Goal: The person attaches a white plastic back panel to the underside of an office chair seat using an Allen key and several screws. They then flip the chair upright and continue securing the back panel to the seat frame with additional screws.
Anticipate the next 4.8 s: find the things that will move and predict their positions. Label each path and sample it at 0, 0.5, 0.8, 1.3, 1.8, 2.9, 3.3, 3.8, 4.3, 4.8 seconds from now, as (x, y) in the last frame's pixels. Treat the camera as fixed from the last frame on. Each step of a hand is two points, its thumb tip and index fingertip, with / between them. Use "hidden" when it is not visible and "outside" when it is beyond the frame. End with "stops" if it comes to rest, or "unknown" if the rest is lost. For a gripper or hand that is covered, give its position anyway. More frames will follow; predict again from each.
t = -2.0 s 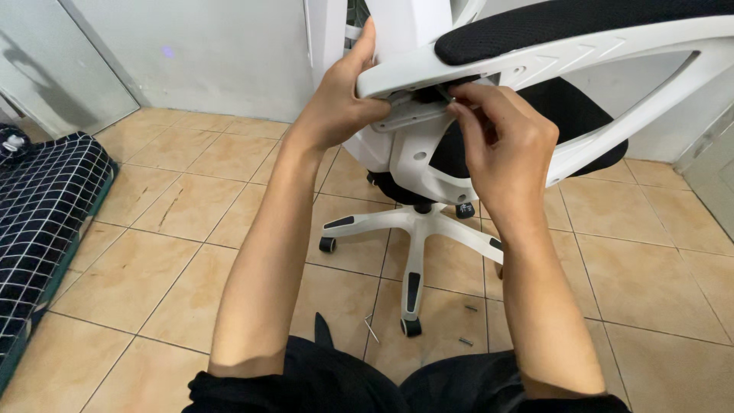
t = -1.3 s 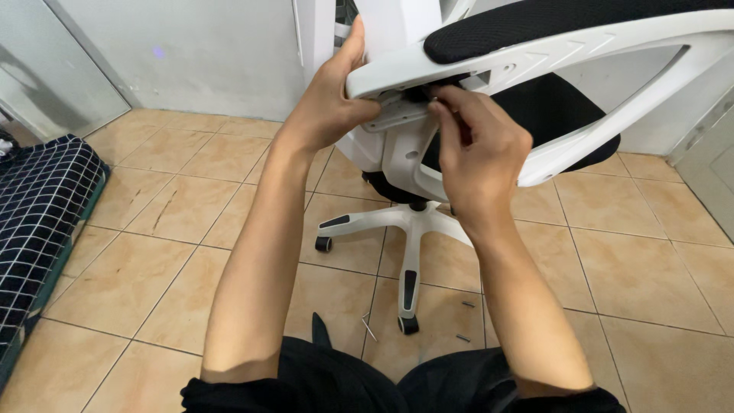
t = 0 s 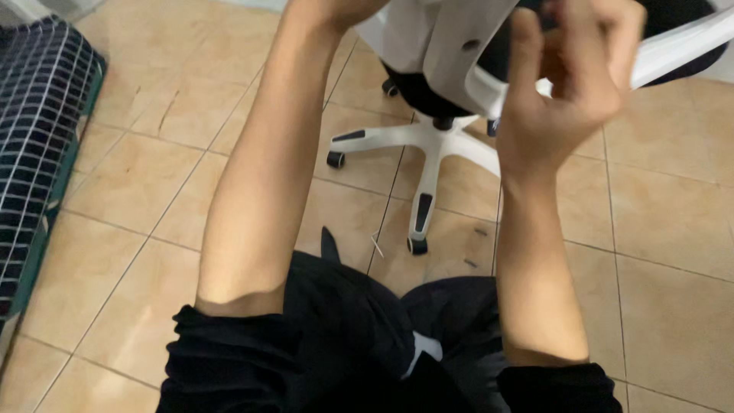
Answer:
white and black office chair: hidden hidden hidden (593, 27) (596, 15) (586, 17) (587, 17) (588, 12) (594, 11) (593, 8)
silver Allen key: (376, 245) (376, 245) (415, 218) (535, 132) (562, 115) (511, 118) (522, 110) (555, 83) (534, 121) (523, 124)
right hand: (522, 30)/(546, 4) (361, 260)/(362, 258) (388, 247)/(387, 245) (512, 158)/(517, 150) (544, 126)/(539, 116) (495, 123)/(481, 118) (482, 112)/(514, 127) (513, 86)/(525, 83) (528, 129)/(521, 113) (471, 154)/(480, 136)

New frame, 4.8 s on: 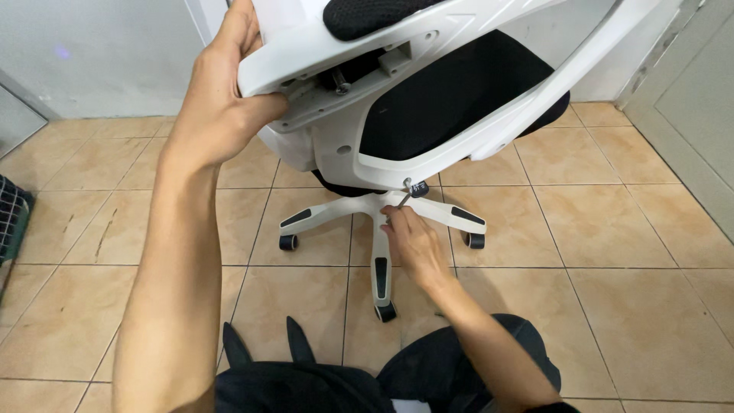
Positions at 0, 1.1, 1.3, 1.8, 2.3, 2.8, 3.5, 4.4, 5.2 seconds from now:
white and black office chair: (407, 117) (412, 117) (410, 116) (410, 122) (404, 120) (405, 120) (397, 103) (417, 116) (412, 114)
silver Allen key: (403, 201) (431, 162) (423, 169) (419, 181) (414, 183) (547, 100) (385, 97) (388, 162) (380, 145)
dark metal screw: (341, 83) (341, 83) (341, 83) (341, 83) (341, 83) (341, 83) (353, 76) (361, 150) (350, 148)
left hand: (277, 107)/outside (285, 112)/outside (286, 108)/outside (293, 106)/(292, 23) (281, 105)/(287, 14) (289, 96)/(289, 40) (295, 102)/outside (284, 108)/outside (284, 107)/outside
right hand: (386, 228)/(388, 211) (440, 144)/(436, 139) (422, 158)/(434, 152) (420, 166)/(435, 167) (402, 190)/(436, 173) (530, 106)/(553, 104) (368, 90)/(374, 75) (364, 153)/(363, 148) (349, 148)/(364, 127)

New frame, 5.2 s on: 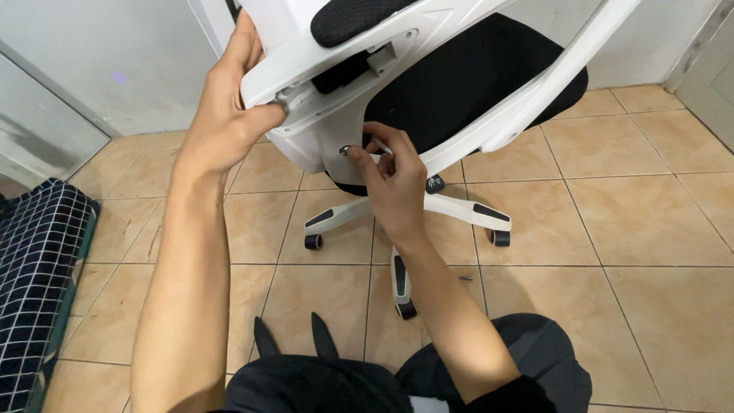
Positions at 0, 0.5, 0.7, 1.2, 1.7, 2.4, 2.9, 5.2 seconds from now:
white and black office chair: (407, 112) (404, 103) (400, 102) (396, 109) (392, 110) (392, 108) (393, 106) hidden
silver Allen key: (380, 145) (402, 148) (386, 168) (378, 158) (371, 165) (358, 221) (375, 158) hidden
dark metal screw: (345, 150) (359, 143) (359, 143) (358, 148) (348, 150) (329, 149) stops
left hand: (277, 112)/outside (302, 106)/outside (306, 101)/outside (310, 102)/outside (311, 99)/outside (315, 100)/outside (305, 100)/outside unknown
right hand: (347, 150)/(363, 128) (397, 160)/(397, 133) (394, 169)/(391, 161) (387, 159)/(387, 156) (335, 214)/(340, 188) (376, 227)/(351, 213) (396, 181)/(391, 166) (449, 252)/(454, 253)

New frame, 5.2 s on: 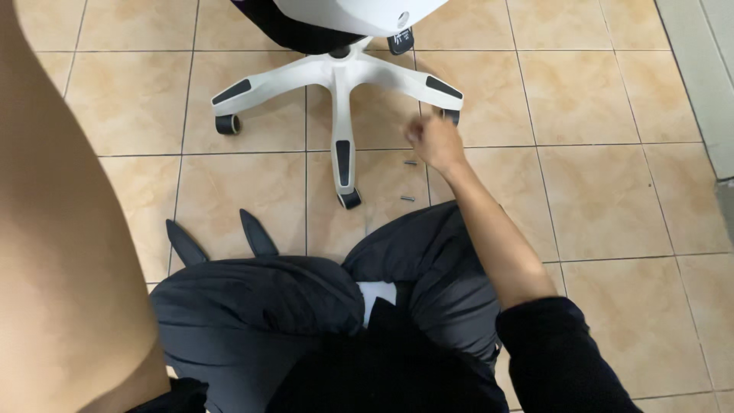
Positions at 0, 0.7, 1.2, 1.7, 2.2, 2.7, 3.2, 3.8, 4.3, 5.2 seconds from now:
dark metal screw: (409, 162) (387, 149) hidden hidden hidden hidden hidden hidden hidden hidden
right hand: (408, 132)/(414, 133) (380, 151)/(377, 144) outside outside outside outside outside outside unknown

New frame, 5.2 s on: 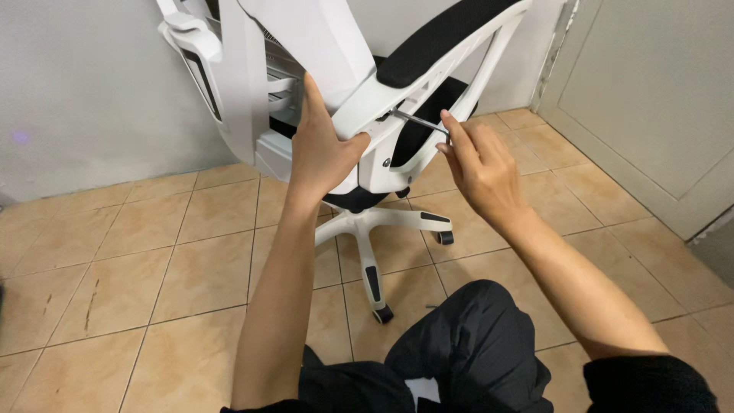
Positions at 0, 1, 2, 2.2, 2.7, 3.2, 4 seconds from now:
silver Allen key: (424, 123) (431, 114) (407, 120) (404, 120) (418, 118) (400, 143) (383, 140)
dark metal screw: (395, 111) (410, 105) (383, 113) stops
left hand: (364, 135)/(302, 72) (377, 127)/(318, 62) (352, 132)/(298, 67) (351, 133)/(298, 71) stops
right hand: (440, 139)/(443, 116) (450, 138)/(495, 124) (425, 128)/(426, 163) (428, 121)/(420, 157) (409, 116)/(395, 107) (397, 153)/(390, 158) (388, 140)/(376, 145)

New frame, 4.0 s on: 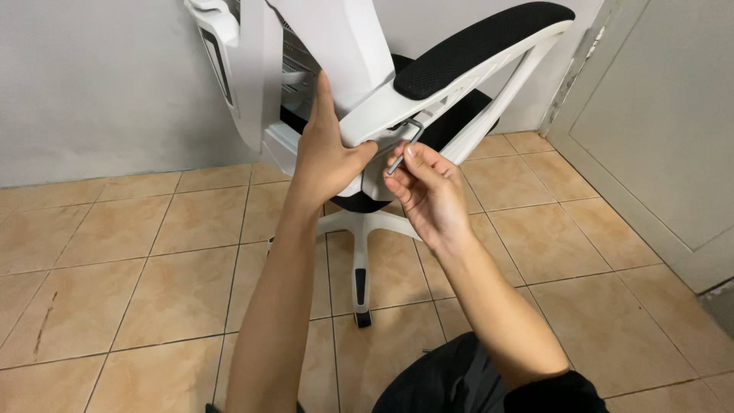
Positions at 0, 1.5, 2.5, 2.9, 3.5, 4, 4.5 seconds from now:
silver Allen key: (405, 150) (404, 149) (449, 140) (401, 194) (421, 134) (428, 119) (437, 136)
right hand: (410, 151)/(396, 155) (391, 168)/(398, 156) (481, 126)/(487, 127) (424, 197)/(427, 181) (434, 145)/(433, 136) (432, 134)/(422, 123) (428, 136)/(435, 136)

